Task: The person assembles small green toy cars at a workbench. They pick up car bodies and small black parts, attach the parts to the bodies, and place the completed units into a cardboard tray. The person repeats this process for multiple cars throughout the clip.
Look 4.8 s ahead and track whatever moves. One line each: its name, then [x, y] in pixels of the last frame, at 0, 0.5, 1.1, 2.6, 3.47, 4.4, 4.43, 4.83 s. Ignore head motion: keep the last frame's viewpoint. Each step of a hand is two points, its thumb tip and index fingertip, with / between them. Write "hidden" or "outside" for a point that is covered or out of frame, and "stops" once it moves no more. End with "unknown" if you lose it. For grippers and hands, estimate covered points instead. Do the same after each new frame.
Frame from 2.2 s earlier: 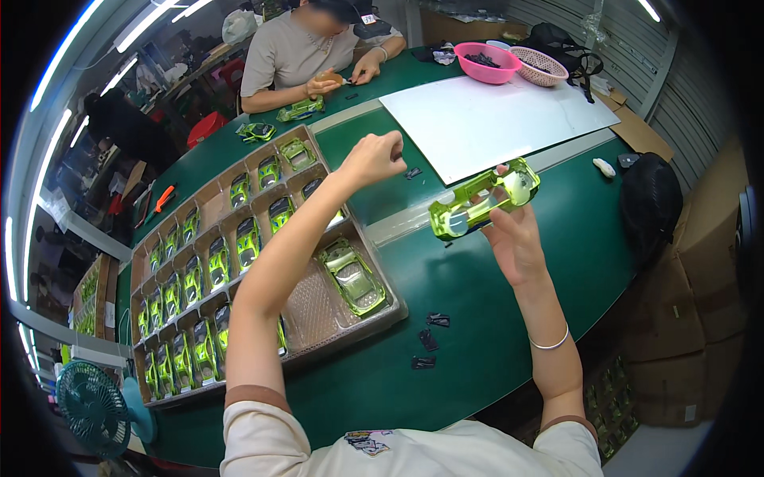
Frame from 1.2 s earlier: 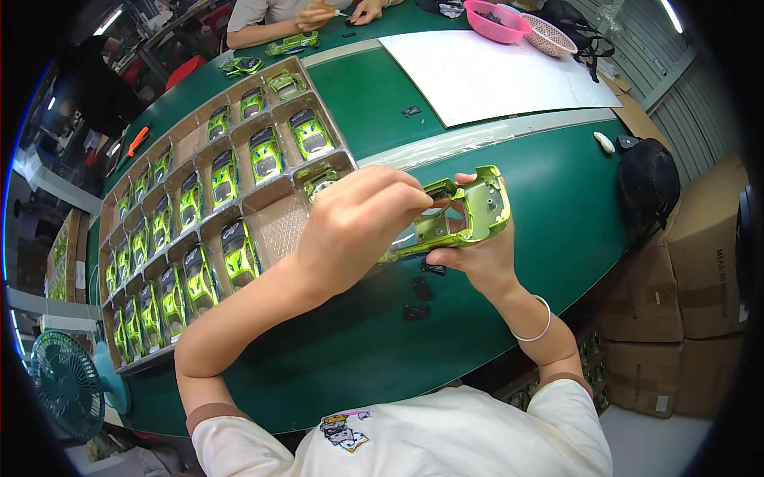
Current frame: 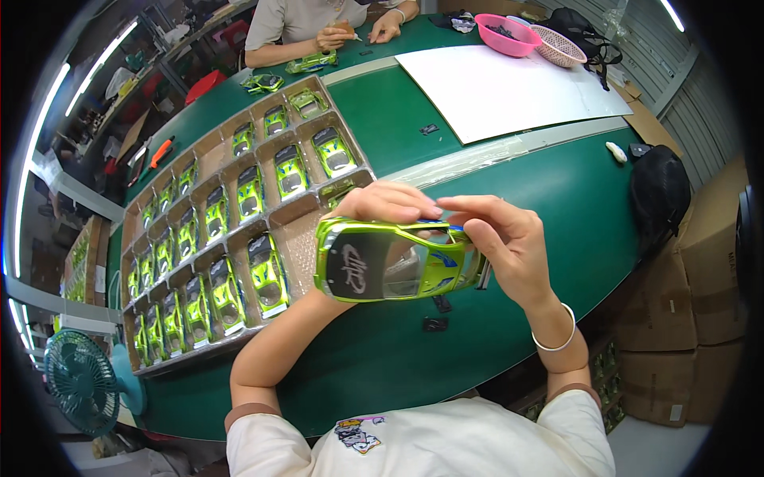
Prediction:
green toy car body: [400, 259] [372, 263] [394, 274] [412, 298] [337, 302] [345, 308] [344, 309] [343, 314]
small black plastic part: [429, 219] [399, 220] [420, 231] hidden hidden hidden hidden hidden
left hand: [428, 247]/[413, 214] [408, 231]/[388, 208] [422, 252]/[417, 226] [384, 263]/[374, 253] [370, 282]/[349, 251] [379, 278]/[361, 266] [378, 278]/[361, 265] [380, 288]/[359, 268]
right hand: [462, 224]/[443, 201] [411, 231]/[408, 204] [426, 238]/[438, 224] [390, 333]/[396, 238] [384, 307]/[408, 229] [382, 323]/[405, 275] [381, 323]/[406, 275] [385, 319]/[398, 259]

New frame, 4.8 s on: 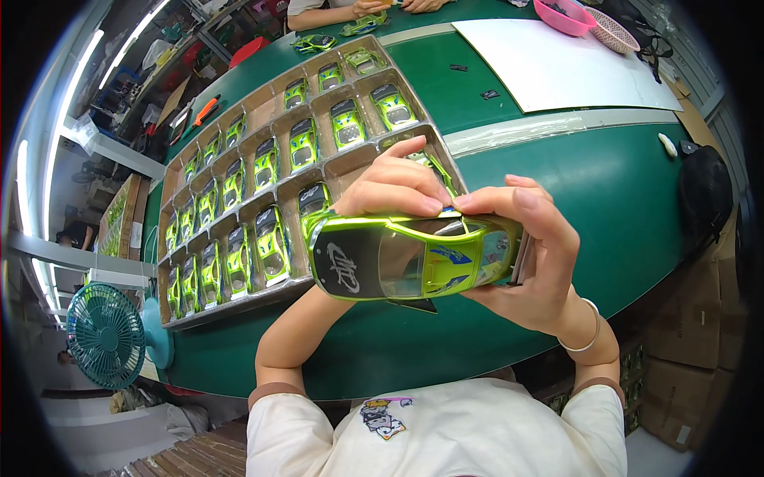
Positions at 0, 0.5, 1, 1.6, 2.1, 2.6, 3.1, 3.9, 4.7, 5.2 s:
green toy car body: [414, 255] [408, 254] [439, 283] [437, 284] [473, 209] [349, 187] [359, 186] [373, 196] stops
left hand: [451, 233]/[434, 207] [450, 229]/[428, 205] [476, 263]/[452, 233] [478, 263]/[456, 236] [436, 231]/[446, 160] [391, 155]/[351, 145] [387, 164]/[351, 176] [442, 227]/[425, 172] [449, 326]/[477, 301] [458, 361]/[476, 332]
right hand: [449, 272]/[479, 198] [465, 243]/[458, 184] [465, 259]/[477, 239] [462, 263]/[478, 238] [500, 182]/[497, 173] [482, 185]/[457, 158] [466, 172]/[470, 142] [616, 206]/[621, 184] [493, 374]/[496, 369] [515, 328]/[516, 326]

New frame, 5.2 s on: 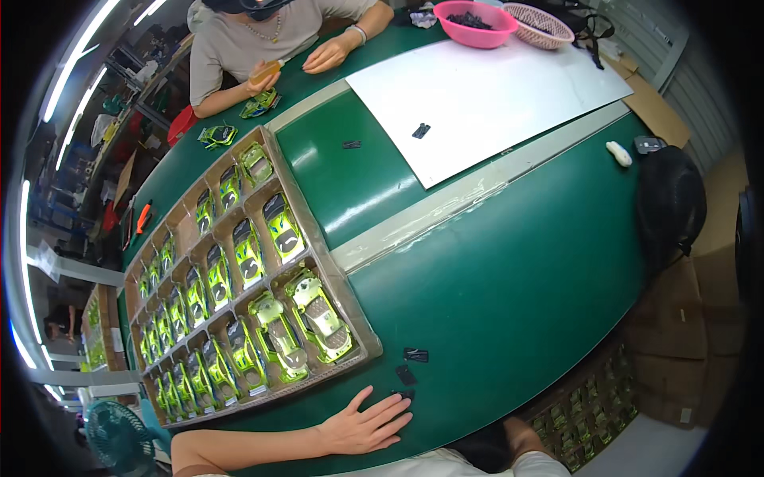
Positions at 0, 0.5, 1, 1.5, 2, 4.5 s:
small black plastic part: [415, 354] [415, 354] [415, 354] [417, 352] [444, 335] [444, 335]
small black plastic part: [405, 374] [405, 374] [405, 374] [413, 357] [439, 340] [439, 340]
small black plastic part: [403, 394] [403, 394] [403, 394] [428, 371] [453, 345] hidden
left hand: [398, 439]/[409, 415] [396, 445]/[409, 420] [402, 436]/[407, 410] [413, 386]/[403, 360] [438, 338]/[425, 307] [455, 321]/[457, 306]
right hand: [483, 362]/[483, 358] [524, 370]/[524, 368] [693, 275]/[692, 266] [442, 279]/[433, 273] [455, 256]/[440, 249] [480, 249]/[463, 223]

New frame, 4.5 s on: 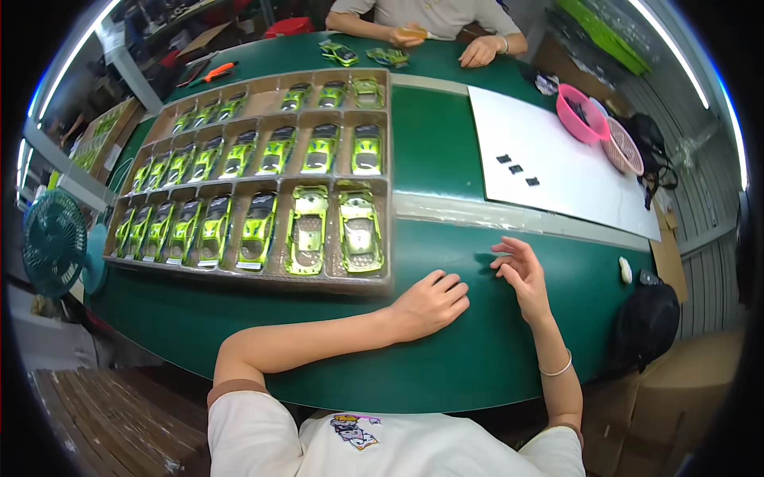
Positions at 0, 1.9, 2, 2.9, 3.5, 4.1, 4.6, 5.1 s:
green toy car body: [257, 229] [519, 229] [518, 232] [499, 262] [503, 259] [510, 260] [514, 262] [517, 264]
small black plastic part: hidden [482, 230] [492, 228] [513, 283] [510, 278] [519, 283] [520, 279] [526, 284]
left hand: [449, 311]/[458, 300] [473, 246]/[480, 233] [480, 245]/[487, 232] [495, 287]/[509, 272] [488, 287]/[506, 274] [497, 290]/[515, 284] [490, 283]/[510, 277] [491, 293]/[517, 286]
right hand: [504, 264]/[502, 239] [505, 258]/[529, 200] [502, 261]/[526, 202] [493, 284]/[516, 243] [496, 288]/[518, 236] [497, 295]/[521, 236] unknown

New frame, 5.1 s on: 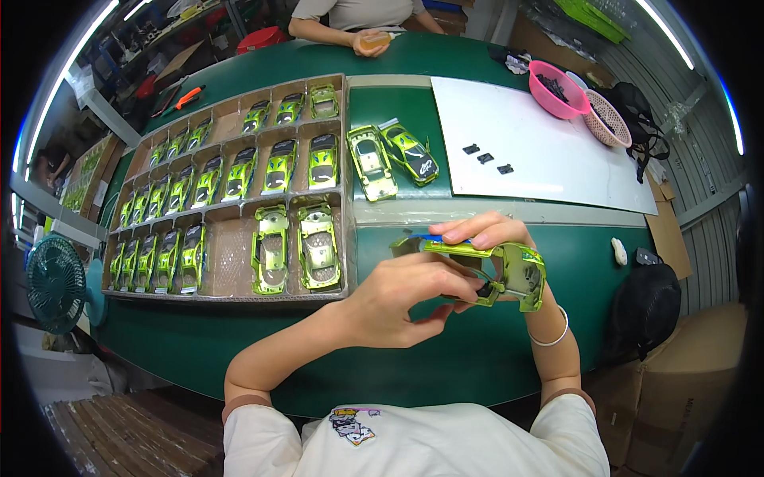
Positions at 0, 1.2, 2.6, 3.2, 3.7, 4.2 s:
green toy car body: [475, 267] [466, 258] [502, 281] [495, 272] [561, 146] [592, 156]
left hand: [448, 300]/[469, 294] [431, 284]/[455, 263] [458, 311]/[466, 240] [451, 292]/[450, 234] [492, 159]/[490, 130] [456, 143]/[453, 137]
right hand: [456, 306]/[472, 243] [437, 294]/[473, 239] [459, 267]/[486, 244] [452, 255]/[476, 198] [566, 151]/[571, 127] [582, 187]/[614, 129]

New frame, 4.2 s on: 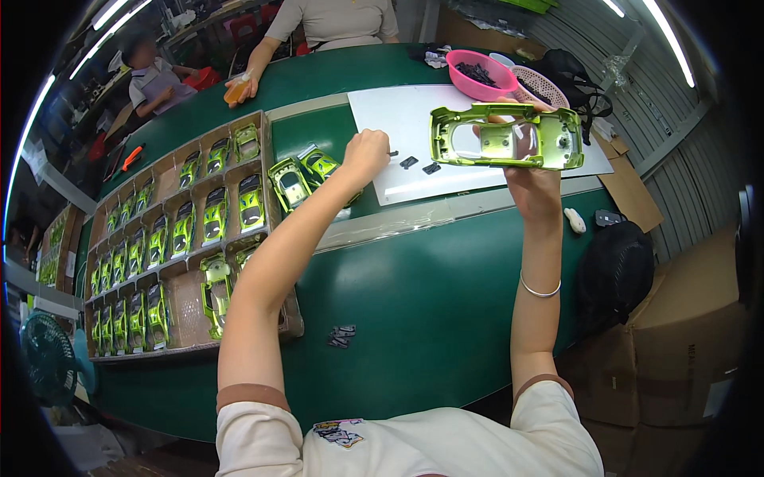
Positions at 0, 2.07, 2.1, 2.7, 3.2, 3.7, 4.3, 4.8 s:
green toy car body: [506, 136] [347, 262] [344, 262] [282, 290] [305, 314] [302, 316] [305, 303] [368, 257]
small black plastic part: [393, 154] [330, 239] [325, 238] [328, 259] [331, 279] [334, 281] [334, 271] [337, 218]
left hand: [384, 153]/[380, 148] [325, 247]/[310, 221] [323, 244]/[311, 215] [309, 278]/[269, 248] [341, 292]/[313, 267] [339, 302]/[321, 270] [320, 275]/[314, 247] [336, 288]/[279, 203]
right hand: [499, 172]/[528, 100] [333, 308]/[335, 227] [334, 308]/[334, 227] [333, 314]/[318, 241] [341, 299]/[338, 265] [344, 286]/[341, 268] [354, 289]/[348, 239] [364, 336]/[330, 204]

